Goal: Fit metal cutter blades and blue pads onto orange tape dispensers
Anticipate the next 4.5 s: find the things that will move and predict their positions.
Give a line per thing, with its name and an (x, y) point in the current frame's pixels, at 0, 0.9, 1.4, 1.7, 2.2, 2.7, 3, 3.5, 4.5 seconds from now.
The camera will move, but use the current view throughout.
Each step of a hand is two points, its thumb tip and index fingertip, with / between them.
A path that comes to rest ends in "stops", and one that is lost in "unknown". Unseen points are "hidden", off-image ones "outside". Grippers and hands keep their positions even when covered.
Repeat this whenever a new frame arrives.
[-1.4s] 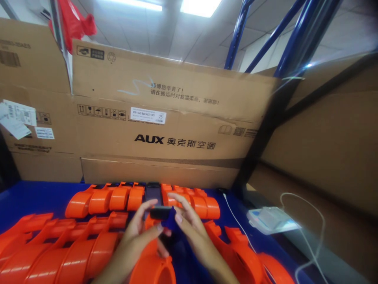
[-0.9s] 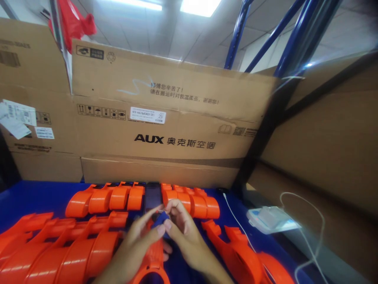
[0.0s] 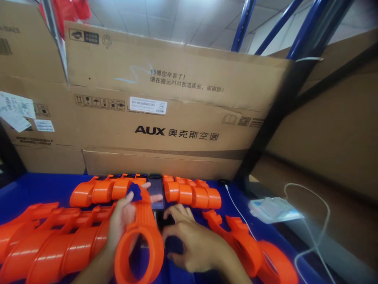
orange tape dispenser: (141, 237) (145, 246) (148, 251) (146, 243) (144, 242) (160, 236) (174, 227) (173, 226) (162, 198)
small blue pad: (135, 192) (147, 203) (156, 210) (144, 203) (140, 201) (149, 201) (155, 211) (156, 212) hidden
large blue pad: hidden hidden (180, 223) (173, 217) (171, 214) (185, 201) (177, 205) (175, 207) (171, 213)
right hand: (172, 257)/(163, 247) (172, 241)/(167, 243) (181, 206)/(180, 211) (185, 201)/(175, 190) (178, 210)/(169, 189) (191, 189)/(181, 182) (174, 210)/(172, 192) (172, 211)/(168, 194) (165, 223)/(169, 193)

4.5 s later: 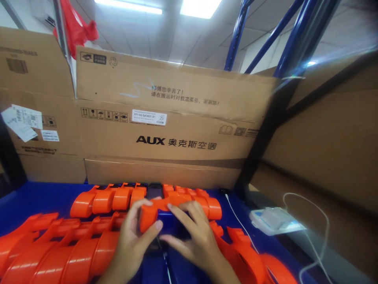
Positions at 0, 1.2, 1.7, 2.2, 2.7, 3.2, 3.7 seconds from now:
orange tape dispenser: (162, 207) (155, 220) (59, 184) (64, 202) stops
orange tape dispenser: (107, 248) (107, 248) (107, 248) (107, 248) (107, 248) (110, 238) (165, 262)
large blue pad: (171, 223) (173, 206) hidden hidden hidden hidden hidden
left hand: (158, 220)/(150, 202) (151, 223)/(148, 203) (66, 180)/(63, 175) (82, 189)/(81, 180) (93, 275)/(126, 232) (96, 257)/(123, 214) outside/(185, 255)
right hand: (165, 234)/(169, 202) (195, 202)/(173, 198) (197, 198)/(172, 203) (198, 198)/(173, 204) (196, 200)/(173, 209) (191, 203)/(172, 204) (178, 203)/(174, 201)

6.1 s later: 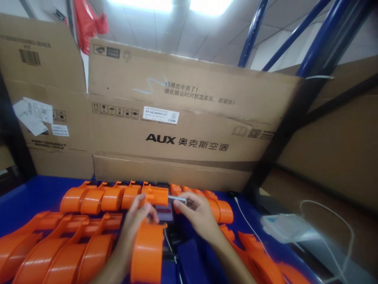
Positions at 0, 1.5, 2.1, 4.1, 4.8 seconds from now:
orange tape dispenser: (148, 241) (151, 249) (159, 252) hidden (169, 257)
metal cutter blade: (177, 199) (186, 203) (182, 203) hidden (166, 201)
black plastic clip: hidden hidden hidden (182, 202) (171, 208)
left hand: (151, 201)/(150, 202) (157, 203)/(158, 205) (162, 208)/(162, 207) unknown
right hand: (175, 198)/(175, 201) (183, 203)/(185, 211) (181, 204)/(182, 207) (183, 209)/(181, 204) (179, 213)/(174, 203)

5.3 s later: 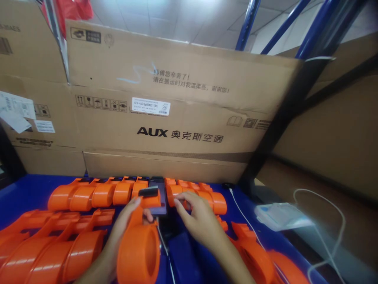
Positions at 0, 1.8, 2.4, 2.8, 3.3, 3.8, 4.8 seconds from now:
orange tape dispenser: (139, 243) (148, 255) (150, 253) (150, 251) (151, 251) (152, 258) (144, 252)
black plastic clip: (149, 192) (155, 204) (154, 203) (151, 201) (152, 201) hidden hidden
small blue pad: hidden (180, 216) (169, 201) (164, 204) (165, 206) (165, 210) (142, 208)
left hand: (143, 197)/(149, 215) (159, 212)/(159, 207) (157, 209)/(155, 208) (154, 208)/(151, 207) (154, 209)/(151, 207) (162, 215)/(161, 195) (145, 205)/(153, 197)
right hand: (177, 200)/(175, 203) (183, 205)/(181, 208) (171, 199)/(173, 194) (168, 209)/(169, 214) (163, 214)/(168, 220) (172, 205)/(168, 187) (180, 215)/(179, 215)

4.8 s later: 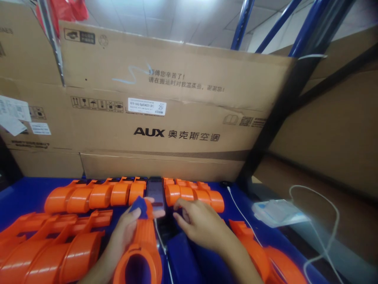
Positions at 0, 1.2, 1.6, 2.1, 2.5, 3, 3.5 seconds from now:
orange tape dispenser: (141, 252) (162, 255) (164, 254) (164, 233) (163, 233) (152, 205) (152, 204)
small blue pad: (139, 208) (143, 219) (143, 218) (144, 218) (144, 221) hidden hidden
large blue pad: (180, 256) (171, 219) (166, 209) (168, 212) (168, 211) (163, 219) (160, 220)
left hand: (142, 206)/(150, 197) (144, 219)/(155, 204) (142, 217)/(152, 198) (147, 216)/(139, 194) (146, 221)/(138, 194) (145, 216)/(140, 191) (146, 216)/(137, 196)
right hand: (177, 214)/(176, 214) (184, 189)/(178, 195) (171, 200)/(166, 197) (163, 220)/(161, 199) (163, 221)/(162, 193) (156, 233)/(163, 197) (155, 231)/(161, 200)

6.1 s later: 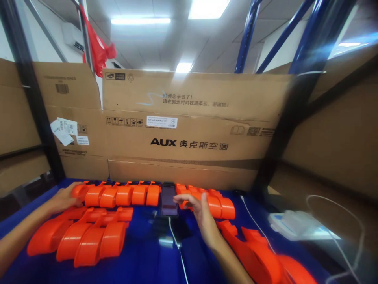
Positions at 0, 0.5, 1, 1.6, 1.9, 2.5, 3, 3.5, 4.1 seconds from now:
orange tape dispenser: (113, 235) (113, 235) (127, 222) (171, 231) (160, 229) (148, 226) (147, 225) (150, 229) (157, 235)
right hand: (203, 192)/(175, 199) (205, 193)/(178, 200) (184, 198)/(174, 195) (183, 194)/(180, 190) (180, 200)/(176, 195) (172, 242)/(168, 236) (173, 232)/(174, 236) (185, 195)/(183, 199) (185, 196)/(185, 191)

